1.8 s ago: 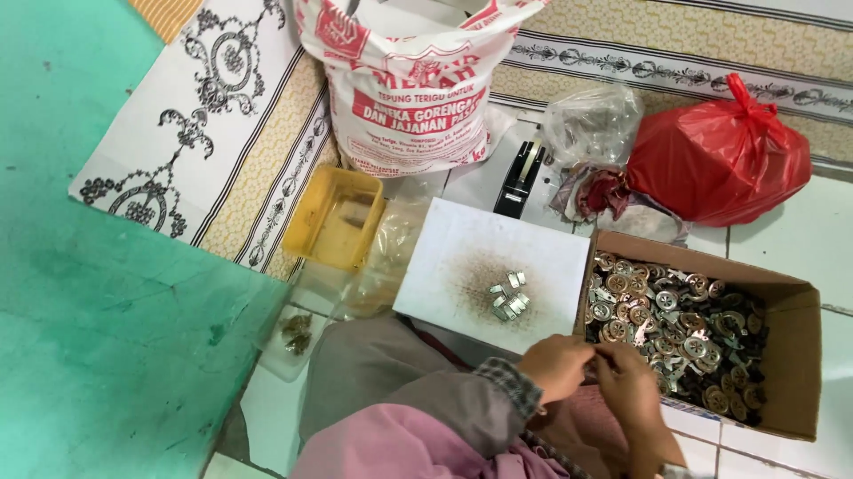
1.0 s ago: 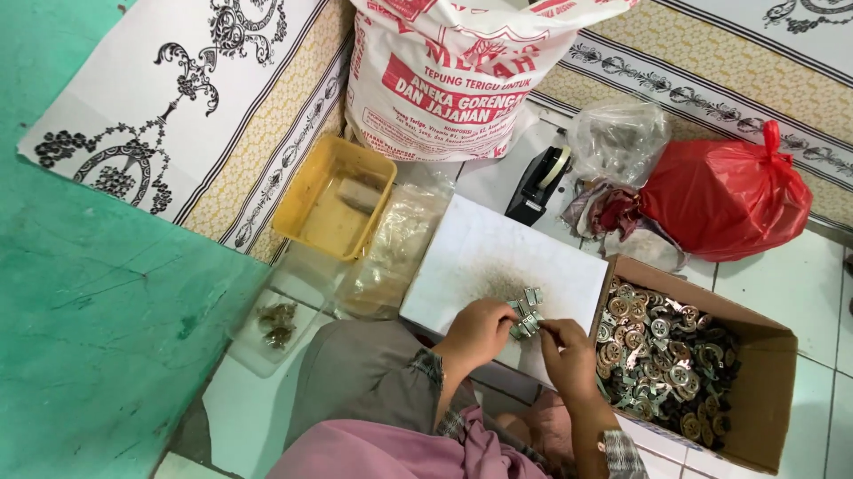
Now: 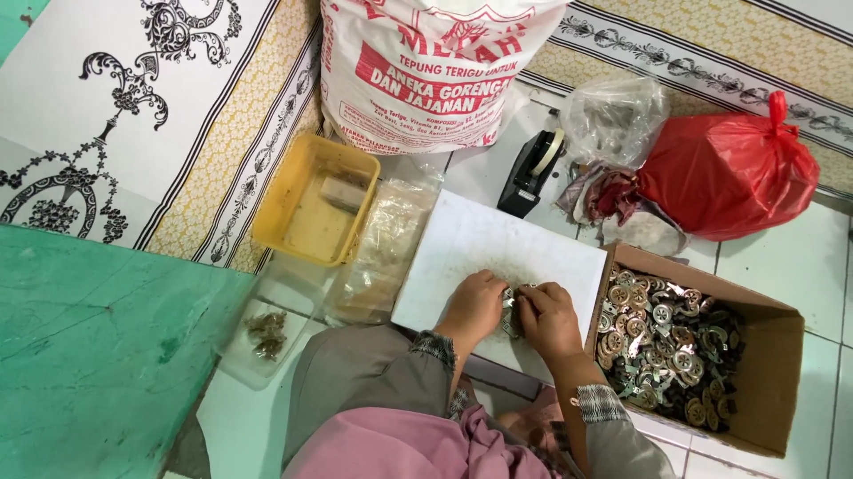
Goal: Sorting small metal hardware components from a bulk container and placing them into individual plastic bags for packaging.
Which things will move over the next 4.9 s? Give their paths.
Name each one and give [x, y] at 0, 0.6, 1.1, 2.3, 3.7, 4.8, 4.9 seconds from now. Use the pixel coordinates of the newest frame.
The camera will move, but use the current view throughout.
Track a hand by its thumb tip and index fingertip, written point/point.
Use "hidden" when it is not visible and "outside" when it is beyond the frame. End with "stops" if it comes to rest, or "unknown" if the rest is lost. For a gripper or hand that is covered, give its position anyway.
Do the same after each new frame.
small silver metal clip: hidden hidden hidden [630, 395] [601, 437] [529, 376] [527, 372]
left hand: [500, 292]/[503, 287] [588, 394]/[586, 392] [634, 413]/[625, 407] [626, 403]/[622, 399] [599, 449]/[605, 441] [523, 380]/[528, 366] [522, 375]/[528, 362]
right hand: [520, 298]/[521, 290] [629, 375]/[627, 363] [642, 394]/[628, 389] [638, 408]/[636, 399] [600, 447]/[599, 437] [532, 384]/[531, 374] [532, 382]/[531, 372]

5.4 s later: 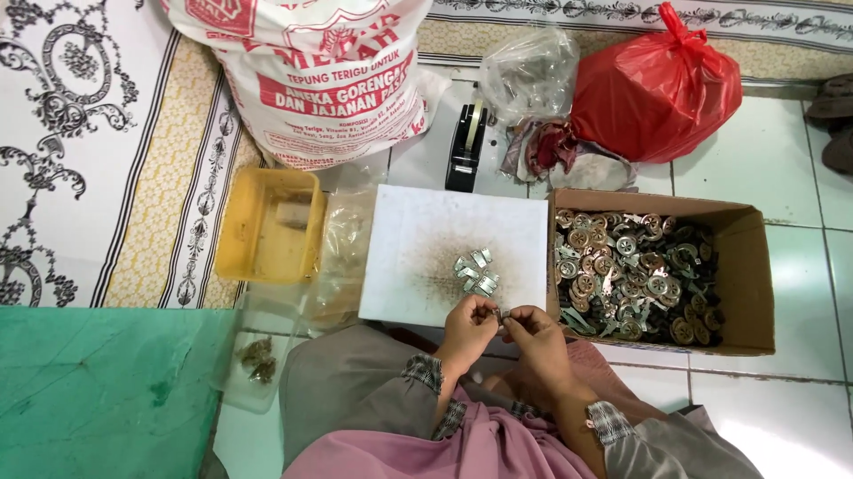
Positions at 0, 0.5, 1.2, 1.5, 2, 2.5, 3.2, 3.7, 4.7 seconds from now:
small silver metal clip: [500, 317] [494, 273] [495, 264] hidden hidden hidden hidden hidden hidden
small clear plastic bag: hidden hidden hidden hidden [303, 245] [329, 213] [334, 221] [316, 309] [524, 413]
left hand: [490, 318]/[495, 309] [490, 282]/[490, 274] [437, 304]/[438, 284] [453, 311]/[443, 283] [327, 342]/[321, 347] [304, 302]/[304, 295] [310, 312]/[313, 303] [303, 332]/[290, 307] [481, 420]/[502, 365]
right hand: [506, 321]/[507, 314] [500, 282]/[499, 278] [505, 265]/[504, 256] [498, 273]/[499, 261] [379, 299]/[367, 290] [344, 254]/[358, 250] [345, 273]/[348, 270] [360, 377]/[352, 351] [552, 427]/[553, 418]

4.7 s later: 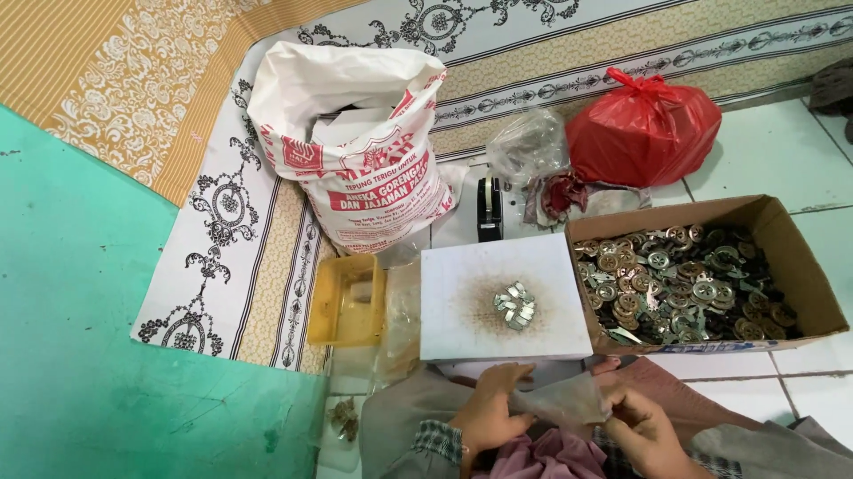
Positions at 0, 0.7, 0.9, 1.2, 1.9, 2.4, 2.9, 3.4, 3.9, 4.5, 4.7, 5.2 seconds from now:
small clear plastic bag: [560, 399] [538, 393] [531, 395] [530, 401] [505, 421] [505, 429] [513, 436] [507, 429] [494, 407] [486, 378] [477, 370] [473, 357]
left hand: [528, 419]/[533, 365] [460, 405]/[461, 397] [450, 398]/[455, 391] [458, 395]/[459, 389] [515, 429]/[505, 427] [500, 419]/[490, 418] [501, 422]/[500, 410] [502, 429]/[497, 412] [493, 414]/[486, 397] [481, 390]/[485, 390] [476, 379]/[486, 365] [471, 368]/[482, 352]
right hand: [607, 427]/[603, 416] [622, 389]/[618, 383] [615, 392]/[609, 387] [612, 395]/[606, 391] [521, 470]/[523, 433] [521, 445]/[522, 424] [529, 428]/[520, 425] [531, 420]/[525, 424] [516, 396]/[514, 403] [517, 350]/[514, 353] [525, 301]/[530, 295] [518, 295]/[525, 291]

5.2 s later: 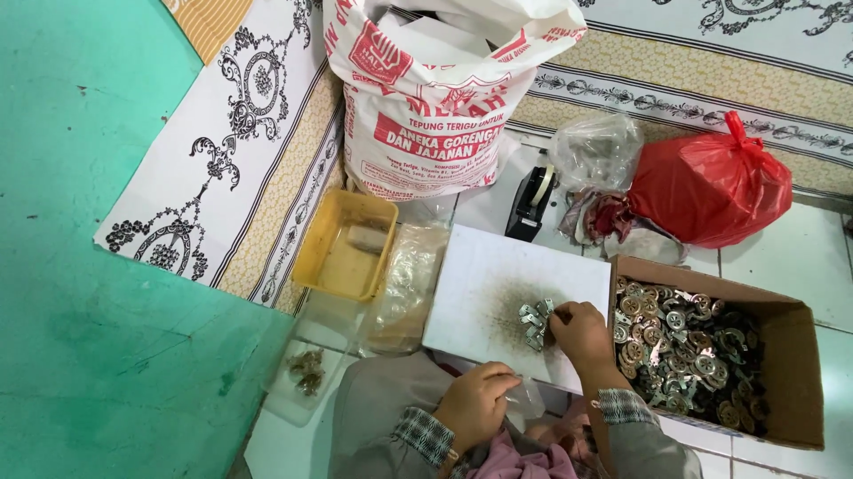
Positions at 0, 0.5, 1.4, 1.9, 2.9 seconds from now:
small clear plastic bag: [524, 399] [528, 390] [546, 380] [545, 348] [540, 375]
small silver metal clip: [548, 314] [547, 338] hidden hidden hidden
left hand: [500, 396]/[518, 383] [501, 393]/[520, 373] [514, 385]/[536, 367] [512, 352]/[533, 331] [491, 387]/[524, 359]
right hand: [553, 320]/[559, 316] [550, 350]/[552, 335] [540, 310]/[549, 298] [548, 315]/[548, 311] [564, 343]/[561, 335]

